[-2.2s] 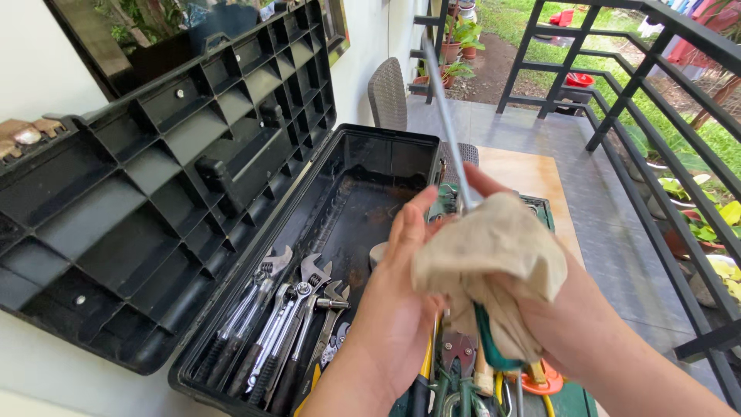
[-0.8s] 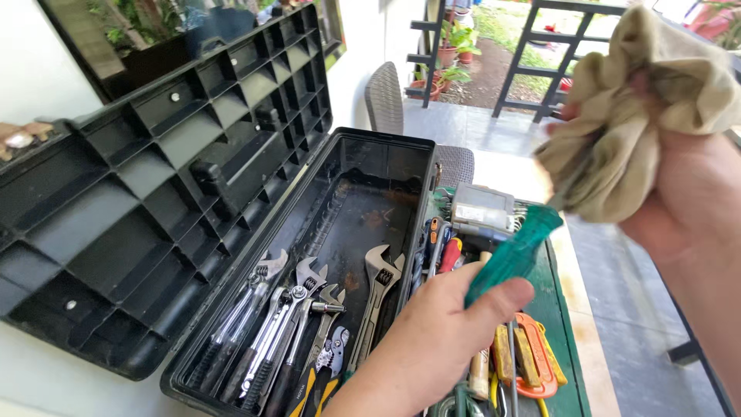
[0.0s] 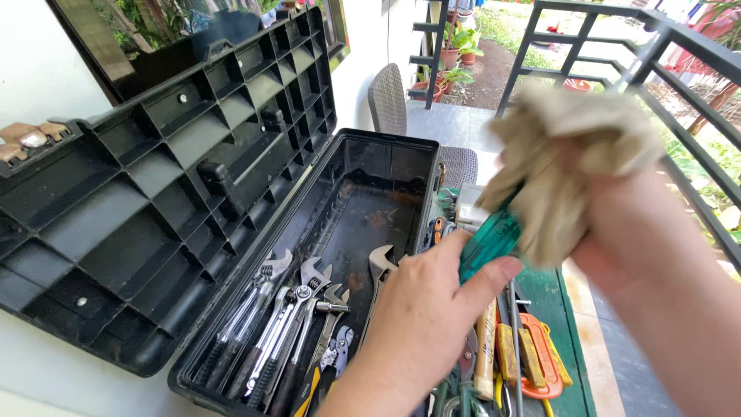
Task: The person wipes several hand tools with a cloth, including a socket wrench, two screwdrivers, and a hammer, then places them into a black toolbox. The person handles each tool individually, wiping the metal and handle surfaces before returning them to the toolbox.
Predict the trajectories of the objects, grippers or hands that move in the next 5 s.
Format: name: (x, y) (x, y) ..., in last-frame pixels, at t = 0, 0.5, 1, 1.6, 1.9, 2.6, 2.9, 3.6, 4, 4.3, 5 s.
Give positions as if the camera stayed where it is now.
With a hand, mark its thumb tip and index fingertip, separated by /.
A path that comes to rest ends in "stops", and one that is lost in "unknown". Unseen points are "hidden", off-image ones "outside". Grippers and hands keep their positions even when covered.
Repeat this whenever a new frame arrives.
green-handled screwdriver: (500, 227) (534, 205) (485, 177) (457, 211) (442, 236) (399, 235) (423, 242) (468, 211) (451, 235) (439, 228) (422, 219)
beige cloth: (565, 162) (596, 151) (595, 190) (521, 280) (486, 322) (474, 345) (477, 312) (547, 351) (506, 365) (506, 366) (473, 324)
left hand: (530, 248)/(496, 261) (492, 247)/(517, 316) (457, 242)/(483, 294) (408, 201)/(444, 182) (441, 227)/(449, 222) (385, 215)/(386, 215) (410, 220)/(406, 221) (475, 237)/(473, 201) (477, 244)/(449, 227) (463, 234)/(438, 217) (441, 226)/(436, 230)
right hand: (606, 117)/(543, 108) (606, 129)/(562, 128) (646, 147)/(558, 153) (494, 240)/(460, 260) (461, 301)/(444, 278) (490, 346)/(456, 250) (451, 310)/(448, 225) (525, 260)/(487, 217) (466, 311)/(474, 234) (469, 328)/(464, 221) (439, 304)/(447, 210)

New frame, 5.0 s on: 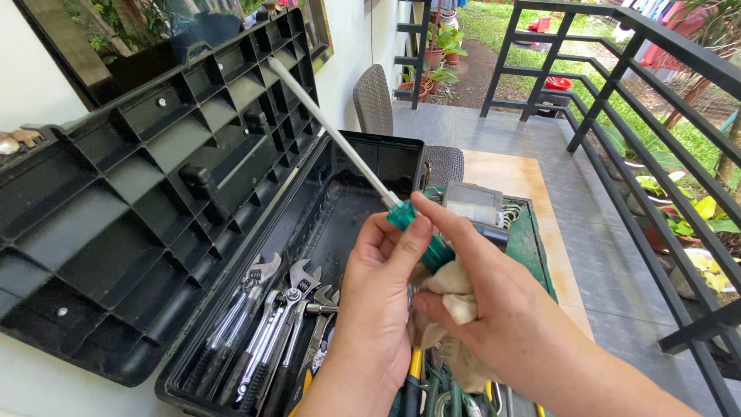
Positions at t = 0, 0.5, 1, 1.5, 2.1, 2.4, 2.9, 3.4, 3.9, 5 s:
green-handled screwdriver: (401, 213) (395, 215) (381, 218) (387, 213) (397, 217) (422, 213) (394, 211) (404, 221) (419, 211) (459, 287)
beige cloth: (454, 313) (458, 301) (459, 299) (462, 319) (460, 312) (491, 296) (481, 334) (480, 327) (491, 321) (500, 199)
left hand: (418, 219)/(414, 223) (409, 211)/(411, 221) (399, 210)/(398, 219) (401, 221)/(406, 226) (412, 216)/(408, 226) (438, 222)/(436, 220) (412, 215)/(418, 218) (421, 224)/(423, 230) (424, 222)/(452, 222) (465, 244)/(483, 282)
right hand: (420, 296)/(425, 203) (414, 293)/(416, 197) (441, 304)/(424, 214) (430, 278)/(434, 174) (427, 306)/(432, 204) (476, 212)/(451, 193) (440, 280)/(438, 219) (426, 287)/(427, 202) (442, 267)/(434, 193) (515, 150)/(481, 152)

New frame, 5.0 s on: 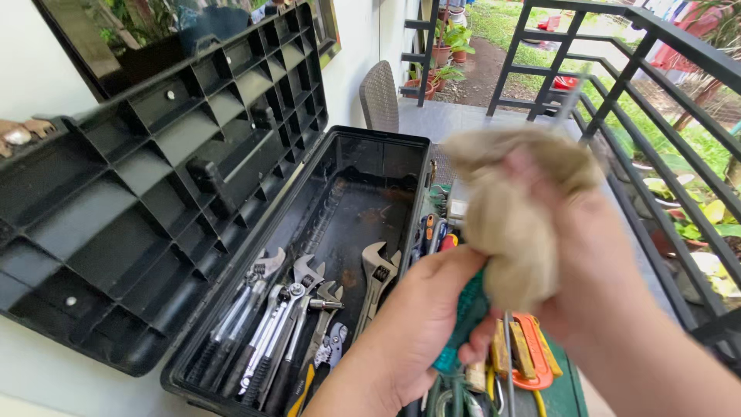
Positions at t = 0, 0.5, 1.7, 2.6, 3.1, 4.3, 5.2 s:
green-handled screwdriver: (472, 290) (495, 252) (499, 255) (469, 281) (470, 201) (538, 274) (526, 237)
beige cloth: (518, 203) (630, 133) (554, 181) (498, 190) (640, 148) hidden (681, 139)
left hand: (480, 246)/(497, 286) (480, 245)/(498, 271) (544, 303)/(500, 223) (465, 230)/(503, 257) (468, 231)/(485, 253) (527, 301)/(530, 321) (495, 248)/(521, 298)
right hand: (536, 154)/(500, 155) (675, 71)/(635, 60) (575, 149)/(550, 137) (481, 195)/(470, 191) (621, 116)/(610, 91) (647, 103)/(621, 98) (702, 98)/(661, 78)

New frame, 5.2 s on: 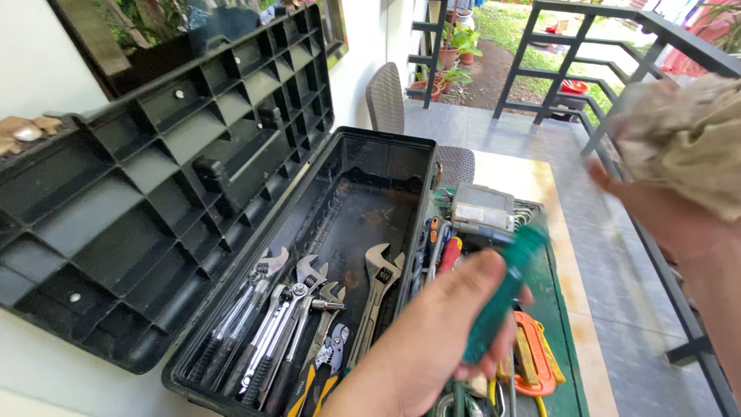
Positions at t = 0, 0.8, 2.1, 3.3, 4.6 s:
green-handled screwdriver: (527, 241) (405, 204) (366, 190) (529, 277) hidden
beige cloth: (683, 139) (456, 218) (454, 261) (585, 176) (648, 259)
left hand: (495, 252)/(523, 303) (434, 238)/(414, 195) (393, 217)/(409, 204) (521, 305)/(550, 314) (358, 390)/(338, 392)
right hand: (704, 97)/(663, 77) (469, 207)/(445, 208) (446, 245)/(431, 218) (589, 137)/(576, 123) (648, 227)/(630, 234)

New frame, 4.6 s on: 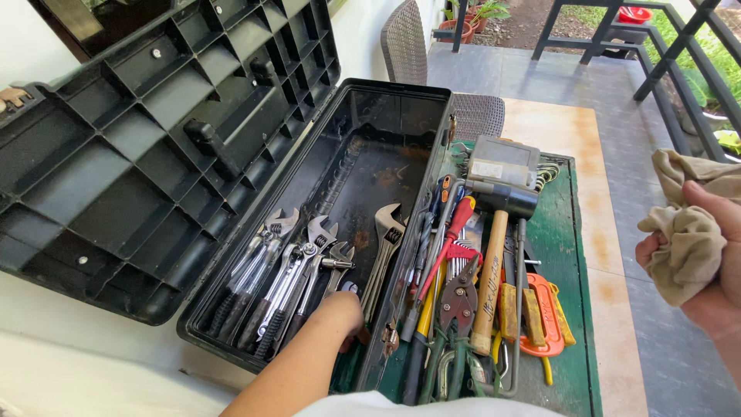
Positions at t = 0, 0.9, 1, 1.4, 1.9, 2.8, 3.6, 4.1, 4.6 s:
beige cloth: (689, 226) outside outside outside (729, 283) outside (554, 165) (597, 173) (657, 140)
red screwdriver with yellow end: (452, 235) (455, 239) (447, 258) (492, 234) (607, 172) (623, 232) (482, 104) (553, 168) (590, 189)
left hand: (365, 341)/(347, 342) (471, 199)/(476, 200) (479, 209)/(481, 208) (466, 220)/(469, 201) (582, 203)/(600, 128) (639, 261)/(585, 220) (482, 150)/(520, 105) (562, 186)/(527, 132) (580, 229)/(532, 196)
right hand: (695, 189)/(673, 196) (737, 215)/(723, 220) outside outside (724, 245)/(695, 230) (694, 187)/(689, 165) (497, 223)/(535, 137) (616, 114)/(562, 124) (683, 51)/(654, 80)

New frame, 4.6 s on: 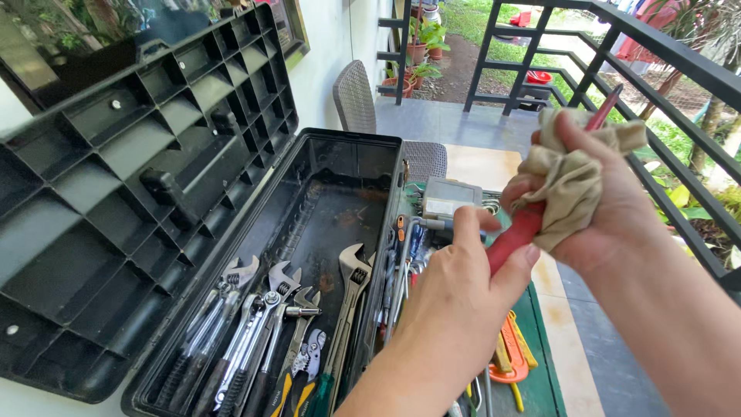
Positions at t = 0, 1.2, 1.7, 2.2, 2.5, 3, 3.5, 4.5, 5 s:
beige cloth: (570, 180) (499, 198) (623, 117) (412, 187) (427, 230) (382, 241) (457, 258) (423, 278) (410, 262)
red screwdriver with yellow end: (527, 220) (437, 214) (470, 235) (411, 216) (438, 240) (333, 215) (340, 221) (353, 222) (347, 239)
left hand: (525, 253)/(483, 229) (414, 231)/(437, 243) (443, 251)/(461, 265) (449, 248)/(403, 224) (458, 272)/(424, 188) (362, 222)/(346, 204) (349, 211)/(328, 205) (375, 222)/(352, 214) (359, 230)/(353, 229)
right hand: (575, 115)/(559, 135) (544, 135)/(486, 151) (673, 53)/(616, 60) (427, 194)/(412, 166) (447, 188)/(425, 218) (400, 256)/(389, 239) (468, 220)/(432, 214) (416, 257)/(408, 225) (413, 316)/(385, 274)

